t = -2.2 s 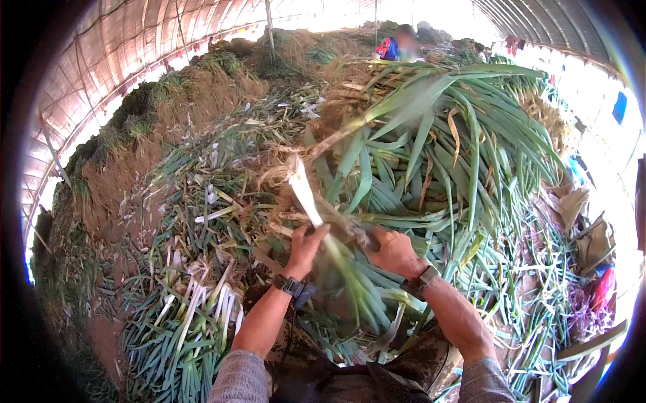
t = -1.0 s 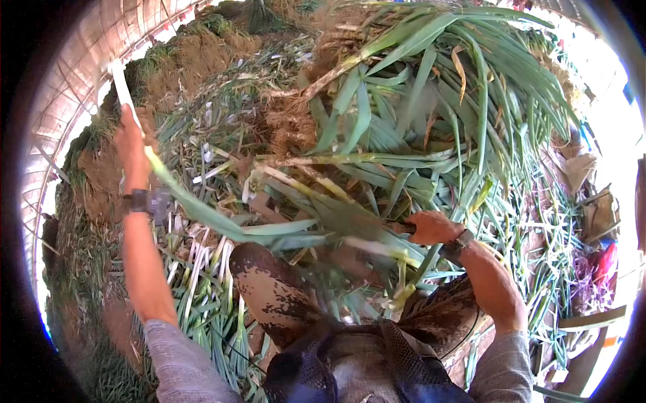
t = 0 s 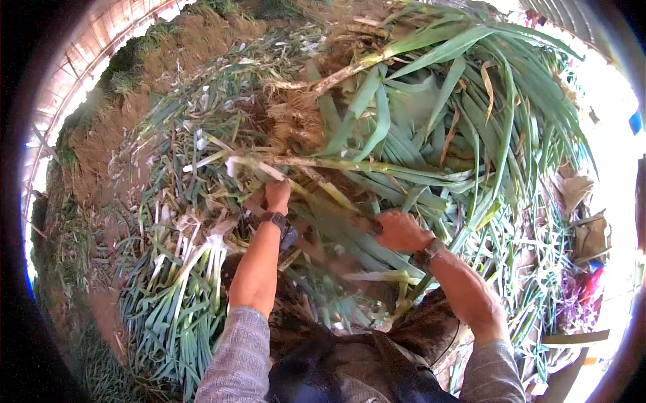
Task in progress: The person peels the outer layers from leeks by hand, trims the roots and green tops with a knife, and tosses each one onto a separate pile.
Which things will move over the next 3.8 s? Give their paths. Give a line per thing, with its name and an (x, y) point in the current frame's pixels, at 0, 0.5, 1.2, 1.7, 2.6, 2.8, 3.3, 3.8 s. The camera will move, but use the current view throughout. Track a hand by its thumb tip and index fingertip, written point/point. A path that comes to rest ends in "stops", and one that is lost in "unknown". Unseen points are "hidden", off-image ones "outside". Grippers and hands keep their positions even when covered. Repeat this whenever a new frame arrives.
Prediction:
muddy dark-handled trimming tool: (363, 224) (410, 248) (414, 251) (393, 205) (383, 215) (381, 213) (387, 215) (406, 237)
long leek with roots: (303, 191) (339, 205) (381, 242) (380, 230) (362, 239) (364, 254) (337, 277) (105, 192)
left hand: (286, 180)/(281, 180) (330, 185)/(329, 188) (340, 191)/(357, 192) (359, 201)/(359, 198) (312, 177)/(321, 180) (326, 185)/(347, 209) (290, 175)/(327, 197) (100, 88)/(128, 97)
right hand: (380, 231)/(381, 224) (420, 252)/(423, 246) (427, 255)/(427, 249) (405, 221)/(409, 213) (403, 233)/(402, 217) (398, 231)/(399, 216) (404, 229)/(405, 217) (420, 249)/(422, 239)

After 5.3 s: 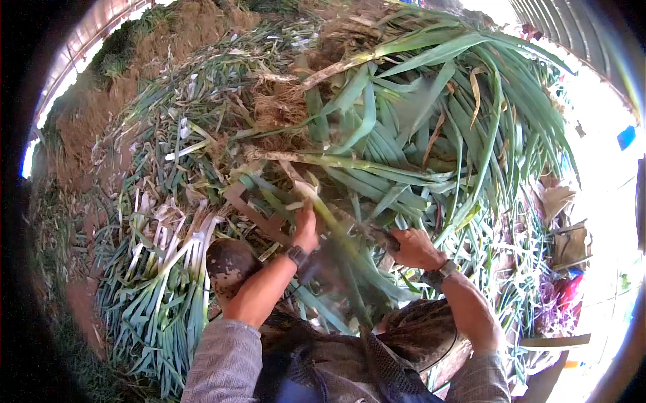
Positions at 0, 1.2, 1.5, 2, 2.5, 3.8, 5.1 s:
muddy dark-handled trimming tool: (373, 235) (332, 217) (328, 210) (373, 245) (380, 243) (375, 234) (381, 226)
slender leek with roots: (331, 224) (335, 238) (329, 237) (295, 233) (304, 215) (323, 269) (100, 186)
left hand: (308, 197)/(315, 200) (330, 225)/(331, 226) (327, 222)/(331, 223) (284, 207)/(307, 207) (287, 181)/(296, 179) (254, 152)/(279, 170) (121, 137)/(119, 145)
right hand: (389, 245)/(392, 236) (349, 224)/(352, 216) (342, 214)/(344, 205) (382, 253)/(386, 245) (396, 254)/(392, 238) (389, 245)/(392, 233) (399, 244)/(403, 233)

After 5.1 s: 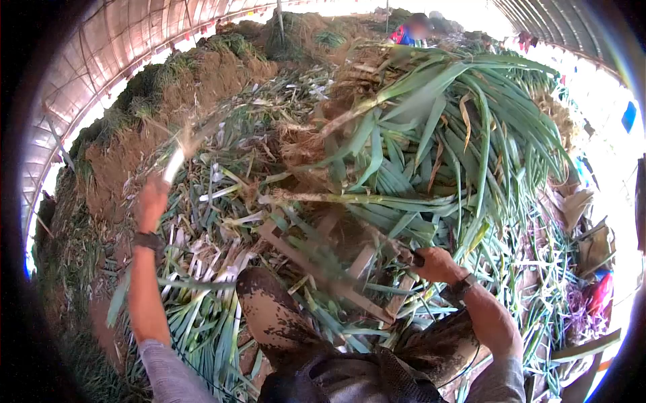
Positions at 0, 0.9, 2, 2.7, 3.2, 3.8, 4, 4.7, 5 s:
muddy dark-handled trimming tool: (396, 250) (410, 240) (381, 263) (381, 268) (382, 268) (383, 246) (389, 244) (369, 246) (368, 244)
long yellow-green leek: (348, 199) (352, 216) (341, 252) (338, 256) (338, 252) (350, 245) (349, 246) (318, 234) (324, 228)
left hand: (166, 174)/(163, 180) (332, 200)/(338, 201) (328, 235)/(332, 239) (335, 232)/(330, 236) (333, 229)/(328, 230) (341, 223)/(343, 219) (341, 227)/(342, 220) (305, 202)/(313, 200) (304, 191)/(320, 193)
right hand: (412, 264)/(416, 255) (418, 259)/(421, 252) (395, 277)/(400, 269) (396, 279)/(399, 270) (401, 278)/(401, 270) (400, 266)/(403, 256) (404, 264)/(407, 255) (387, 266)/(389, 251) (385, 259)/(389, 249)

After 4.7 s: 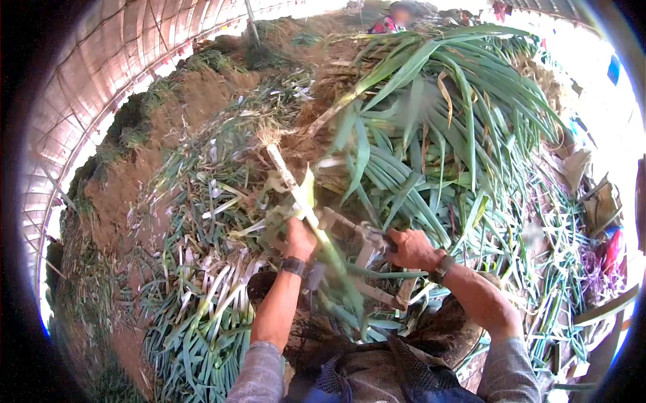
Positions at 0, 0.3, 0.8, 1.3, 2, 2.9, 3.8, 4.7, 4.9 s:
muddy dark-handled trimming tool: (369, 236) (368, 233) (368, 218) (371, 215) (367, 218) (365, 202) (405, 193) (416, 201) (432, 194)
long yellow-green leek: (319, 232) (324, 224) (329, 237) (336, 249) (330, 244) (318, 255) hidden hidden hidden
large leafy leek: (348, 98) (348, 98) (348, 98) (348, 98) (348, 98) (348, 98) (343, 86) (377, 199) (350, 247)
left hand: (301, 202)/(308, 200) (298, 192)/(313, 191) (305, 196)/(326, 200) (313, 208)/(333, 219) (308, 214)/(322, 219) (288, 209)/(303, 218) (284, 117)/(278, 119) (388, 205)/(393, 207) (346, 246)/(355, 241)
right hand: (390, 252)/(389, 237) (387, 246)/(389, 236) (382, 232)/(385, 219) (387, 228)/(392, 220) (383, 233)/(387, 222) (379, 220)/(382, 211) (403, 215)/(405, 211) (416, 225)/(416, 214) (425, 223)/(427, 215)

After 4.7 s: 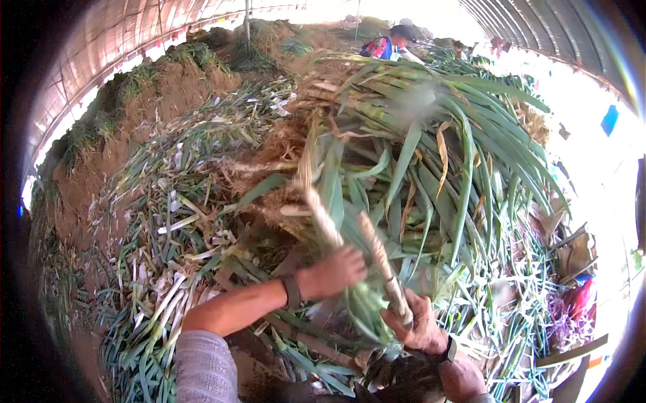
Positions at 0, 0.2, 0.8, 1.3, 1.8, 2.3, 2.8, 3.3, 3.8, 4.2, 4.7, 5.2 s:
muddy dark-handled trimming tool: (391, 284) (411, 278) (396, 275) (386, 283) (399, 281) (384, 302) (364, 312) (352, 313) (359, 318) (355, 294) (348, 274) (342, 282)
large leafy leek: (345, 264) (310, 307) (304, 308) (304, 308) hidden hidden hidden hidden hidden hidden hidden hidden
thick leek with bushy roots: hidden hidden hidden (353, 254) (348, 263) (323, 252) (293, 258) (295, 264) (285, 274) (277, 270) (289, 280) (281, 284)
thin leek with muddy stalk: hidden hidden hidden (308, 231) (298, 246) (289, 252) stops
left hand: (357, 270)/(362, 273) (305, 301)/(316, 296) (333, 153)/(318, 149) (330, 324)/(314, 300) (324, 264)/(315, 259) (327, 251)/(327, 247) (291, 251)/(295, 253) (283, 248)/(294, 246) (284, 253)/(269, 245) (287, 252)/(288, 251) (275, 255)/(297, 275) (266, 251)/(287, 264)
right hand: (387, 311)/(388, 299) (398, 311)/(401, 300) (400, 298)/(408, 296) (389, 306)/(396, 299) (397, 302)/(404, 296) (395, 315)/(402, 312) (381, 325)/(387, 317) (370, 322)/(369, 309) (376, 326)/(378, 315) (372, 312)/(377, 302) (362, 295)/(369, 280) (355, 296)/(361, 281)

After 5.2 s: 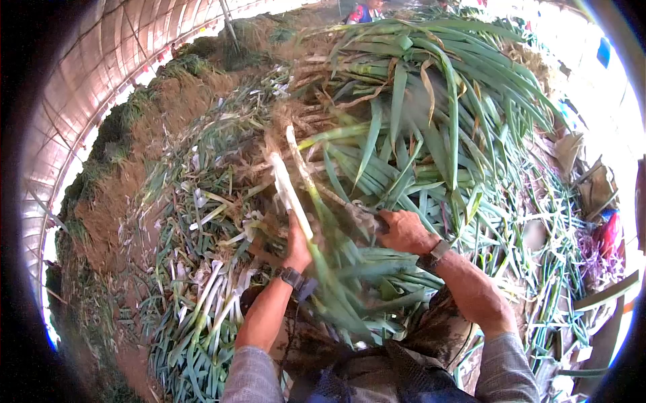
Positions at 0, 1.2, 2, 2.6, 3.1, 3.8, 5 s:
muddy dark-handled trimming tool: (361, 219) (357, 262) (362, 253) (355, 229) (354, 226) (351, 225) (348, 239)
thick leek with bushy roots: (308, 237) (292, 235) (304, 230) (319, 234) (323, 241) (311, 243) (284, 242)
left hand: (289, 208)/(310, 216) (251, 198)/(269, 201) (286, 194)/(297, 197) (309, 219)/(318, 219) (309, 217)/(305, 212) (298, 217)/(306, 217) (273, 195)/(283, 204)
right hand: (375, 230)/(379, 216) (386, 266)/(380, 250) (389, 262)/(388, 252) (369, 238)/(375, 229) (367, 238)/(374, 228) (367, 237)/(372, 227) (367, 247)/(369, 238)

